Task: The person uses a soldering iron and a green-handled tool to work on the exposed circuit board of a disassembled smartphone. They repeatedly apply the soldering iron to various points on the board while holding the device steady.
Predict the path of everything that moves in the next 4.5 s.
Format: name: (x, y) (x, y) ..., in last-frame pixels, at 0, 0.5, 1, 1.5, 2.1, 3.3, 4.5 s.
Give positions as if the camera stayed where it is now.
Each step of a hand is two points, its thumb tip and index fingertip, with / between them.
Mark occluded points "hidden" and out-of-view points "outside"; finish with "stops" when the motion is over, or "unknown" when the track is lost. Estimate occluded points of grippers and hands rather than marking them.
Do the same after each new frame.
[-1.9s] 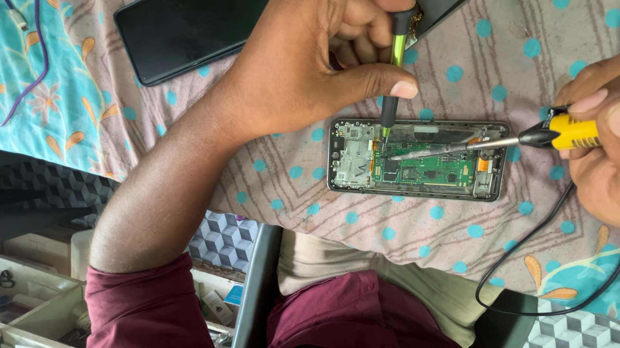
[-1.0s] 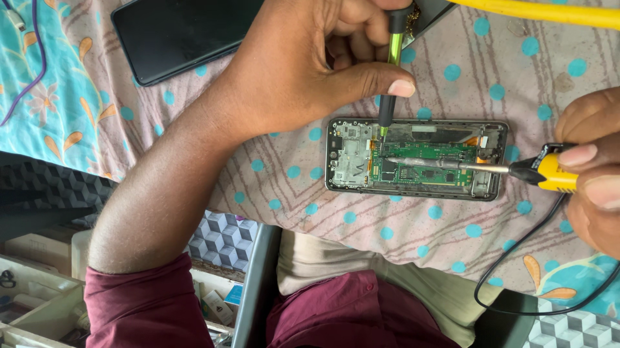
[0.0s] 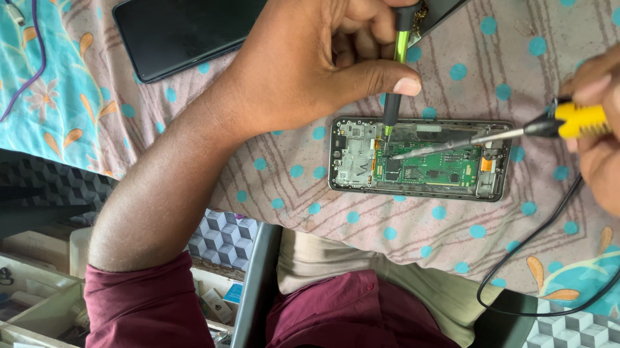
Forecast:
yellow soldering iron: (550, 126) (543, 152) (524, 210) (553, 150) (614, 50) (580, 109) (593, 132)
left hand: (403, 85)/(404, 15) (404, 84)/(393, 36) (404, 81)/(406, 13) (406, 83)/(404, 18) (419, 82)/(392, 53) (425, 81)/(392, 61) (423, 76)/(415, 32)
right hand: (547, 127)/(565, 97) (549, 145)/(554, 121) (545, 247)/(551, 218) (569, 169)/(553, 137) (589, 110)/(561, 116) (601, 89)/(557, 126) (597, 138)/(573, 148)

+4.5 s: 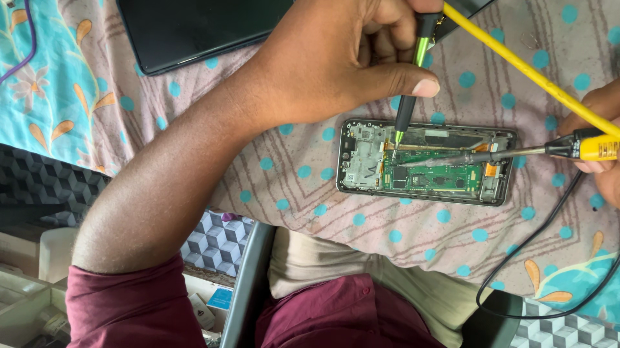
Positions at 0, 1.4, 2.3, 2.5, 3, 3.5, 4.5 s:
yellow soldering iron: (570, 147) (548, 131) (552, 134) (552, 133) (549, 133) (538, 139) (556, 125)
green and black screwdriver: (414, 77) (412, 75) (415, 77) (415, 78) (418, 77) (404, 75) (381, 80)
left hand: (428, 85)/(420, 42) (428, 81)/(396, 59) (428, 79)/(400, 56) (426, 81)/(406, 52) (424, 82)/(407, 51) (398, 85)/(383, 49) (376, 82)/(377, 26)
right hand: (574, 152)/(552, 162) (599, 113)/(575, 125) (602, 132)/(570, 145) (599, 125)/(567, 147) (588, 119)/(551, 134) (587, 130)/(558, 133) (612, 119)/(583, 136)

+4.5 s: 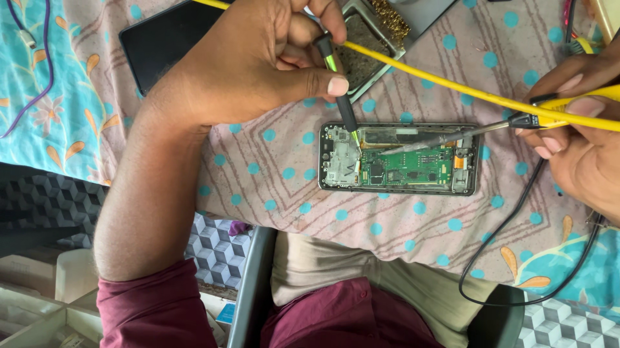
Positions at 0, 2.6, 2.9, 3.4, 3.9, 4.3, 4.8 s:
yellow soldering iron: (529, 119) (519, 112) (513, 110) (563, 93) (531, 81) (511, 96) (517, 84)
green and black screwdriver: (337, 85) hidden outside stops
small white solder paste jar: hidden hidden (347, 143) (370, 88) (371, 96) (377, 92) (382, 97)
left hand: (338, 89)/(334, 43) (294, 9)/outside (325, 161)/(335, 105) (357, 107)/(359, 66) (364, 116)/(362, 77) (366, 113)/(362, 80) (368, 118)/(371, 83)
right hand: (577, 109)/(556, 127) (551, 91)/(557, 83) (555, 88)/(553, 91) (613, 85)/(584, 110) (589, 100)/(560, 101) (558, 113)/(533, 106) (586, 78)/(559, 83)

